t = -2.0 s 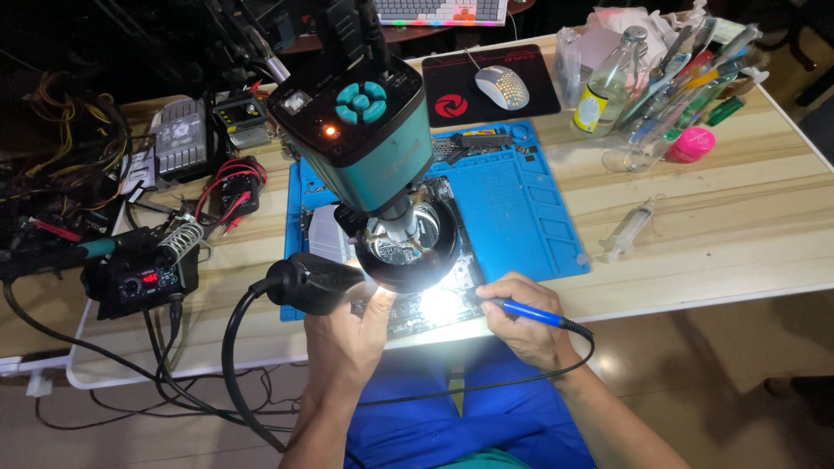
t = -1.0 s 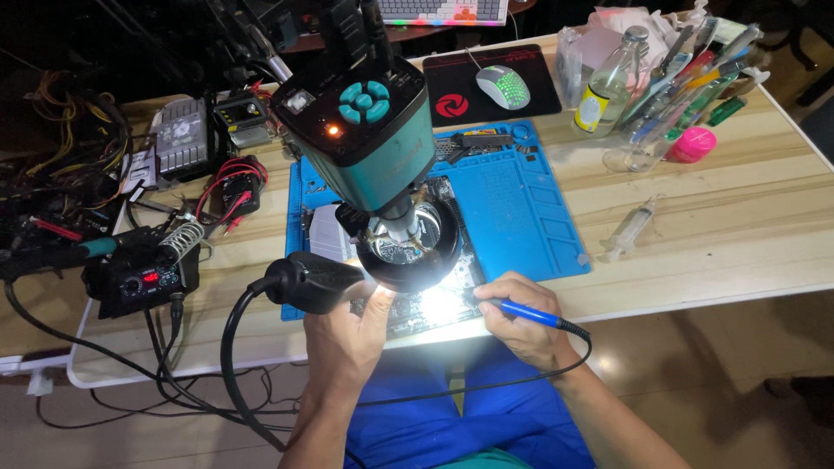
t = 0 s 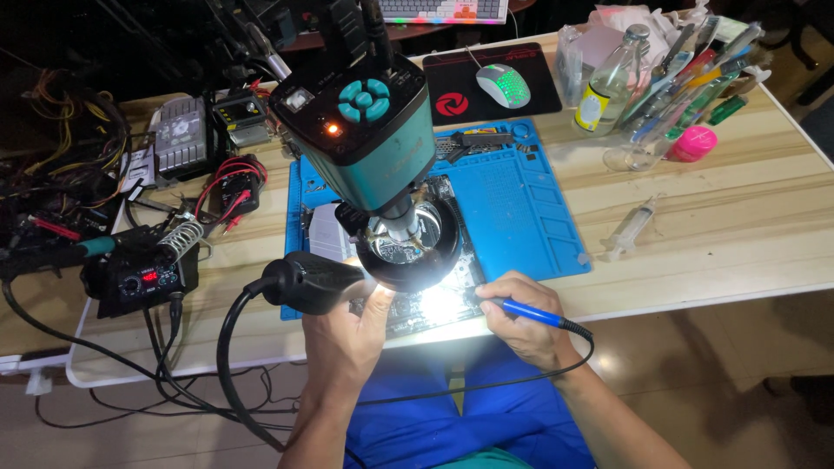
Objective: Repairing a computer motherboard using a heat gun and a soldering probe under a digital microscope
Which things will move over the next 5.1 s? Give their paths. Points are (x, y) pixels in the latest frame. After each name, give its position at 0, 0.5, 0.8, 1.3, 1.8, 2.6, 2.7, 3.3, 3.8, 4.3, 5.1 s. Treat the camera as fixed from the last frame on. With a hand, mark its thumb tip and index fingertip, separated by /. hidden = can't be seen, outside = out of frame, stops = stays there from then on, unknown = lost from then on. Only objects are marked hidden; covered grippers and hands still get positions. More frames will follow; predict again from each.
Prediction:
black heat gun: (317, 283) (316, 283) (317, 283) (317, 283) (317, 291) (308, 335) (299, 348) (256, 412) (275, 392) (276, 403) (293, 413)
blue soldering iron: (519, 309) (518, 309) (519, 309) (518, 308) (528, 310) (519, 310) (517, 313) (497, 306) (502, 312) (496, 310) (482, 311)
left hand: (387, 288)/(374, 290) (388, 289)/(376, 292) (388, 288)/(379, 296) (388, 289)/(375, 293) (391, 289)/(375, 287) (383, 320)/(368, 299) (376, 328)/(363, 305) (326, 370)/(304, 336) (345, 355)/(328, 321) (345, 365)/(324, 332) (351, 378)/(327, 342)
right hand: (485, 304)/(480, 296) (485, 304)/(480, 296) (485, 304)/(480, 297) (486, 303)/(481, 296) (494, 302)/(489, 293) (485, 300)/(484, 277) (490, 298)/(484, 275) (467, 312)/(476, 274) (482, 300)/(477, 279) (468, 315)/(478, 282) (457, 316)/(466, 286)

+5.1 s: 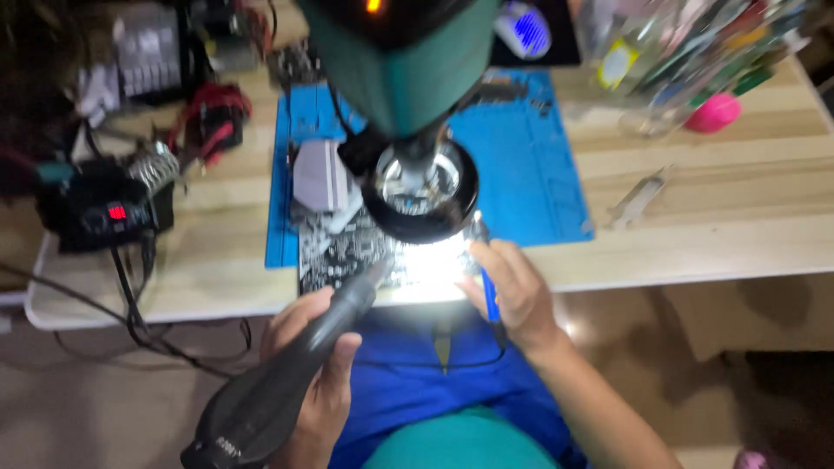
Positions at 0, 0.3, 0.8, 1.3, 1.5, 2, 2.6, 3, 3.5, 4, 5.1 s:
black heat gun: (287, 375) (289, 372) (297, 366) (285, 371) (280, 370) (291, 370) (299, 389) (330, 405) (293, 391) (239, 406) (151, 432)
blue soldering iron: (486, 276) (486, 277) (484, 291) (478, 302) (478, 303) (480, 307) (497, 322) (431, 381) (357, 379) (301, 385) (176, 432)
clear plastic syringe: (639, 199) (639, 199) (639, 199) (639, 199) (639, 199) (639, 199) (639, 199) (639, 199) (639, 199) (639, 199) (592, 232)
left hand: (351, 341)/(325, 300) (354, 347)/(326, 305) (359, 345)/(333, 305) (346, 347)/(321, 306) (341, 345)/(313, 305) (355, 347)/(326, 305) (361, 369)/(335, 324) (383, 381)/(366, 339) (321, 386)/(314, 357) (277, 384)/(264, 356) (152, 432)/(151, 407)
right hand: (458, 279)/(472, 249) (462, 280)/(474, 248) (468, 283)/(466, 260) (471, 284)/(466, 267) (469, 287)/(468, 271) (474, 288)/(470, 277) (510, 312)/(491, 291) (439, 410)/(418, 382) (404, 440)/(357, 419) (573, 259)/(587, 225) (581, 266)/(594, 242)

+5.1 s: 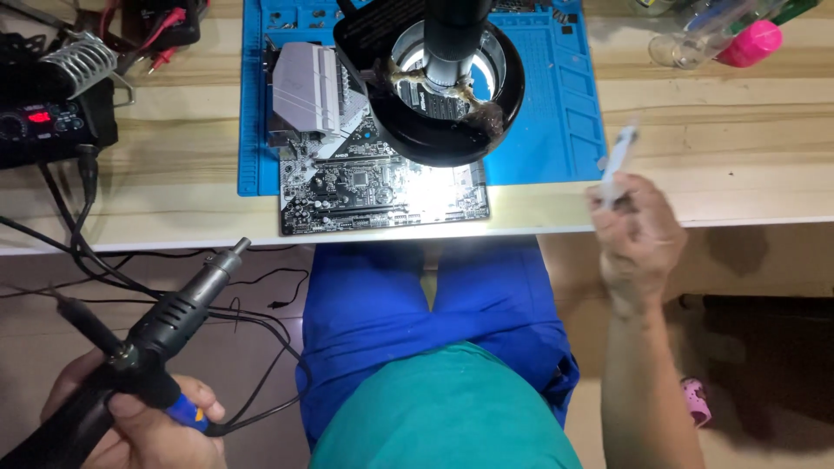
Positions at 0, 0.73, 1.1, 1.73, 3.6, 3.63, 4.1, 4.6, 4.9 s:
black heat gun: (111, 378) (160, 332) (161, 336) (123, 377) (164, 328) (164, 328) (165, 335) (166, 343) (200, 391)
blue soldering iron: (143, 378) (184, 359) (183, 353) (180, 362) (188, 342) (188, 342) (192, 354) (197, 369) (258, 393)
clear plastic syringe: (615, 167) (491, 212) (493, 205) (489, 192) (485, 205) (485, 205) (555, 143) (684, 123) (693, 129)
left hand: (112, 379)/(108, 349) (134, 331)/(219, 371) (151, 350)/(187, 336) (141, 359)/(144, 331) (151, 318)/(223, 365) (151, 318)/(223, 364) unknown
right hand: (601, 204)/(619, 177) (514, 236)/(494, 205) (513, 233)/(498, 200) (525, 209)/(497, 183) (511, 218)/(483, 195) (511, 218)/(483, 195) (552, 195)/(551, 158) (657, 156)/(685, 118) (659, 197)/(667, 189)

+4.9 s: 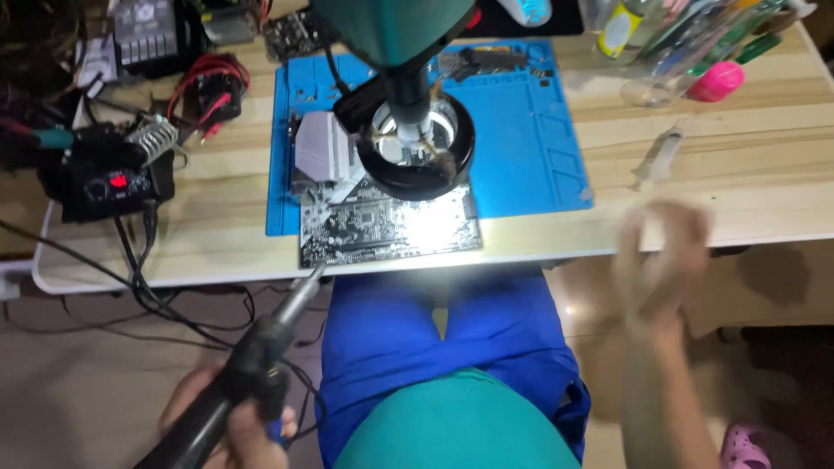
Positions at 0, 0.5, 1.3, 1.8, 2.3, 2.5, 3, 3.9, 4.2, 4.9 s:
black heat gun: (224, 393) (361, 384) (366, 358) (366, 353) (396, 337) (398, 327) (389, 303) (381, 295) stops
blue soldering iron: (271, 397) (438, 346) (534, 281) (533, 291) (527, 253) (526, 245) stops
left hand: (247, 396)/(212, 367) (403, 362)/(369, 326) (416, 326)/(377, 293) (421, 317)/(380, 283) (441, 301)/(407, 263) (443, 289)/(411, 255) (435, 278)/(403, 242) (429, 270)/(400, 234) stops
right hand: (628, 221)/(634, 214) (414, 379)/(402, 354) (531, 302)/(524, 259) (525, 300)/(532, 269) (506, 250)/(505, 226) (499, 231)/(498, 222) (496, 227)/(490, 219) (490, 232)/(482, 224) stops

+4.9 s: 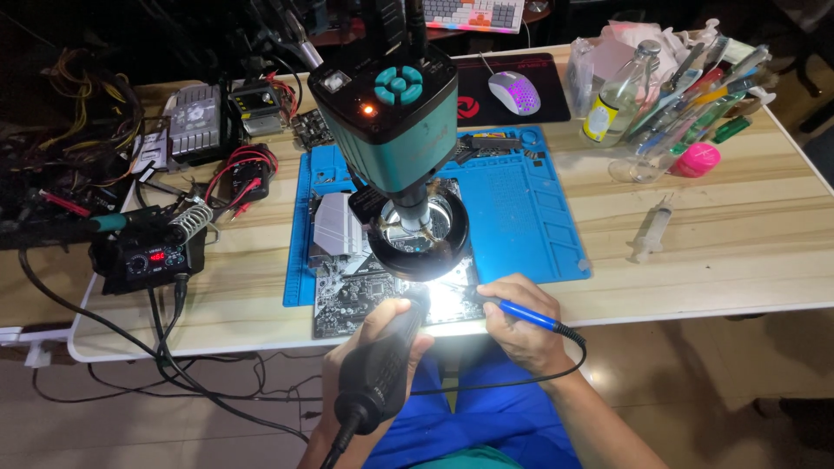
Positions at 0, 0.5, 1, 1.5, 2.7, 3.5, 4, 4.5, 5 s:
black heat gun: (380, 362) (381, 360) (381, 359) (379, 359) (381, 353) (380, 345) stops

